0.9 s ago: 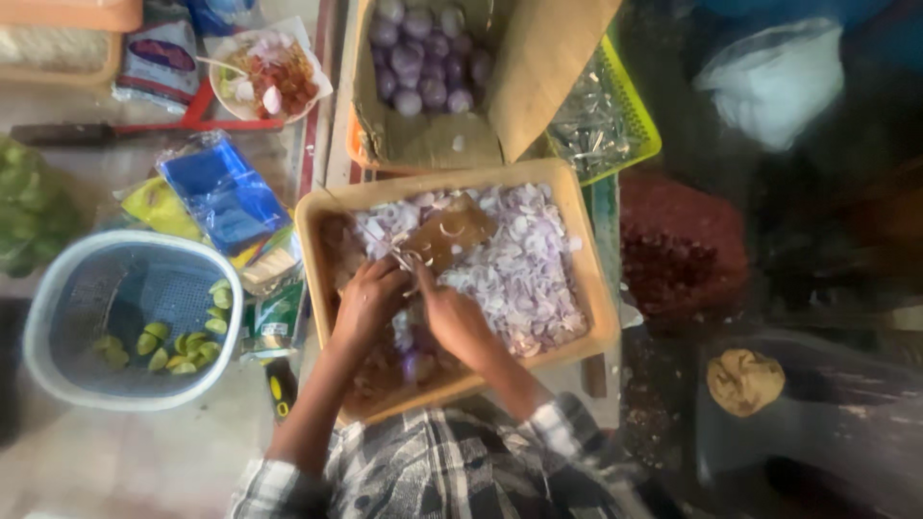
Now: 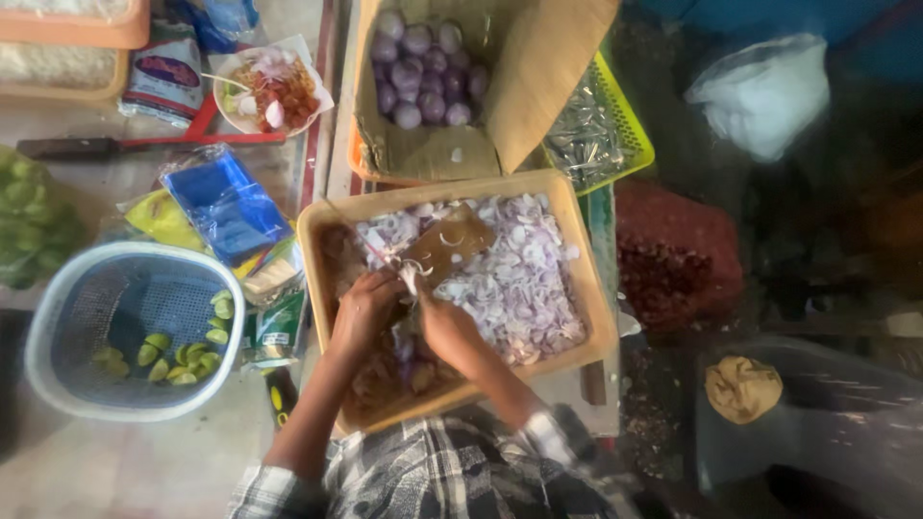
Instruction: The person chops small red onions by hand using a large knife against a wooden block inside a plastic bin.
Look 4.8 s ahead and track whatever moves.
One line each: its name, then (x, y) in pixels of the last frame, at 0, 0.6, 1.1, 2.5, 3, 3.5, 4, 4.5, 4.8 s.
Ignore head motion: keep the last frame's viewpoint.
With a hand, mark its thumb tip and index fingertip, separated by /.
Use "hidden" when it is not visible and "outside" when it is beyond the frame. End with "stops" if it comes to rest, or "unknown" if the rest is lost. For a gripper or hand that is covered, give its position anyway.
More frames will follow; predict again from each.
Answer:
large knife with red-edged blade: (389, 259) (374, 255) (380, 259) (530, 248) (497, 269) (489, 258) (490, 268) (497, 265) (482, 272)
left hand: (395, 306)/(403, 283) (388, 311)/(397, 294) (382, 311)/(395, 294) (420, 380)/(417, 371) (438, 371)/(407, 349) (417, 368)/(398, 362) (397, 364)/(392, 352) (397, 369)/(393, 353) (431, 371)/(406, 366)
right hand: (424, 306)/(414, 263) (427, 319)/(419, 272) (429, 324)/(421, 280) (538, 309)/(551, 284) (510, 332)/(512, 312) (531, 340)/(545, 302) (530, 348)/(543, 313) (522, 344)/(541, 307) (509, 345)/(521, 314)

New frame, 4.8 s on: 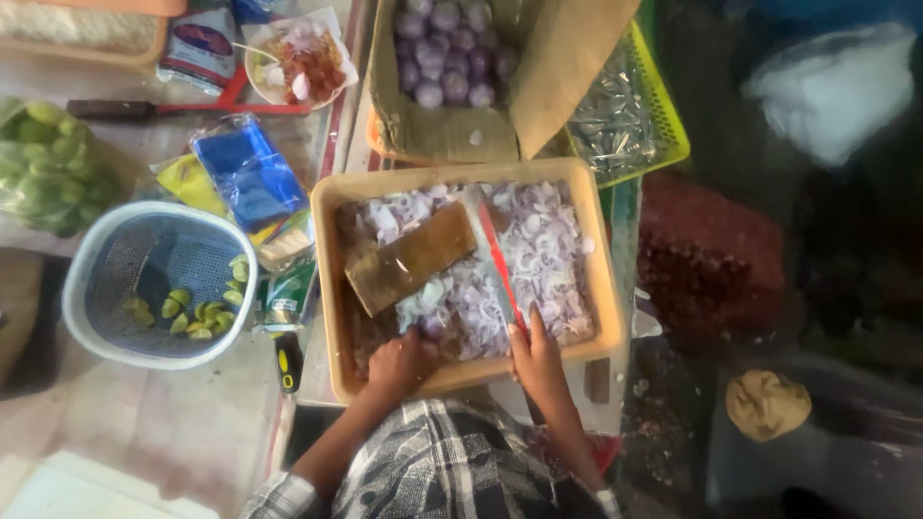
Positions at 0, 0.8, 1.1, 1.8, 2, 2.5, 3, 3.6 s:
large knife with red-edged blade: (492, 259) (479, 258) (426, 246) (406, 233) (439, 227) (456, 239) (463, 256) (564, 254)
small peeled red onion: (424, 350) (415, 257) (418, 258) (401, 262) (402, 281) (455, 324) (477, 350) (431, 360)
left hand: (435, 350)/(413, 342) (412, 276)/(411, 250) (413, 272)/(417, 253) (418, 288)/(409, 262) (396, 279)/(406, 267) (437, 294)/(456, 287) (467, 317)/(492, 318) (400, 337)/(412, 331)
right hand: (510, 334)/(528, 305) (495, 326)/(503, 309) (467, 321)/(468, 289) (436, 303)/(446, 287) (461, 313)/(467, 309) (474, 338)/(473, 338) (485, 353)/(483, 354) (563, 336)/(583, 314)

